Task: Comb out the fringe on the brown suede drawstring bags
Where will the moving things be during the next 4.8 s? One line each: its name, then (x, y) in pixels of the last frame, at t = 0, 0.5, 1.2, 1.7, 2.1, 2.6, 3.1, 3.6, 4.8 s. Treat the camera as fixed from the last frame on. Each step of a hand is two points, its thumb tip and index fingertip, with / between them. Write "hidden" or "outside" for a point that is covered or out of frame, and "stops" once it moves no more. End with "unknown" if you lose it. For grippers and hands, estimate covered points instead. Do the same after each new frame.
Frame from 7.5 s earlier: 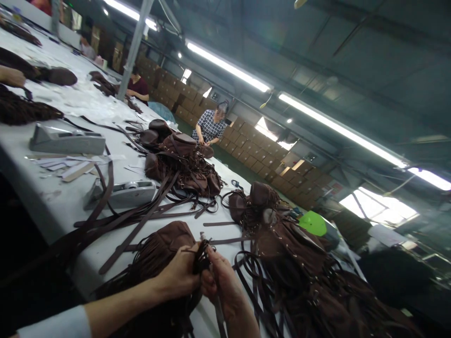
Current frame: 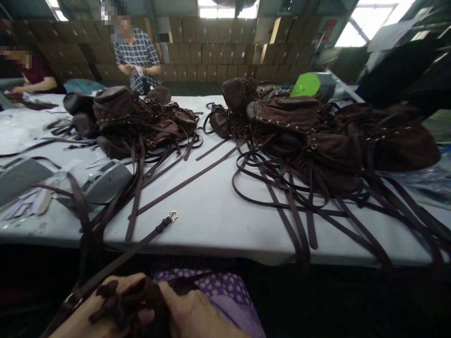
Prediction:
brown suede fringed drawstring bag: hidden hidden (163, 285) (170, 285) (180, 288) (164, 295) (169, 295) (165, 296) (169, 293)
grey plastic comb: (194, 222) (192, 226) (171, 200) (220, 209) (196, 246) (176, 258) (173, 234) (191, 256) (209, 250)
right hand: (171, 320)/(161, 284) (206, 241)/(194, 219) (187, 211)/(171, 197) (226, 212)/(215, 202) (214, 262)/(202, 238) (188, 287)/(182, 253) (189, 251)/(177, 228) (194, 244)/(187, 243) (210, 263)/(210, 238)

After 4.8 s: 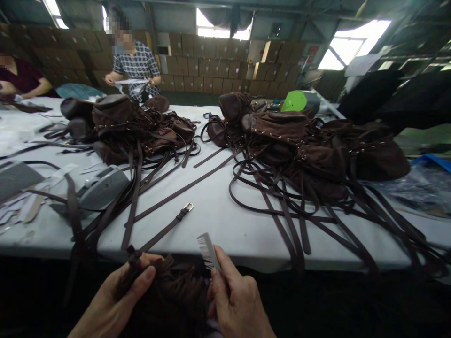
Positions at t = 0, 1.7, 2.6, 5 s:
brown suede fringed drawstring bag: (169, 302) outside (266, 335) hidden
grey plastic comb: (210, 256) (277, 331) (294, 312) (317, 300)
left hand: (150, 268)/(153, 263) outside (284, 337)/(267, 313) unknown
right hand: (212, 270)/(209, 245) outside/(300, 334) outside/(299, 311) outside/(335, 303)

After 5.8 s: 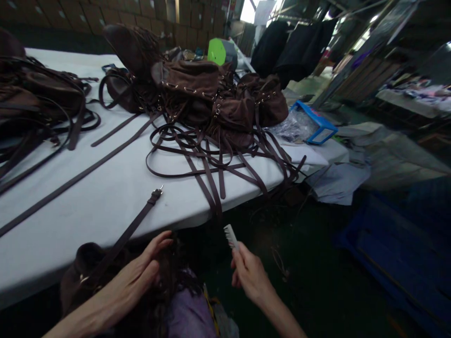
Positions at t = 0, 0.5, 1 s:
grey plastic comb: (232, 239) (198, 263) (154, 255)
left hand: (158, 263)/(168, 234) (146, 302)/(156, 284) (135, 252)/(124, 256)
right hand: (237, 248)/(230, 248) (205, 274)/(196, 266) (172, 289)/(161, 249)

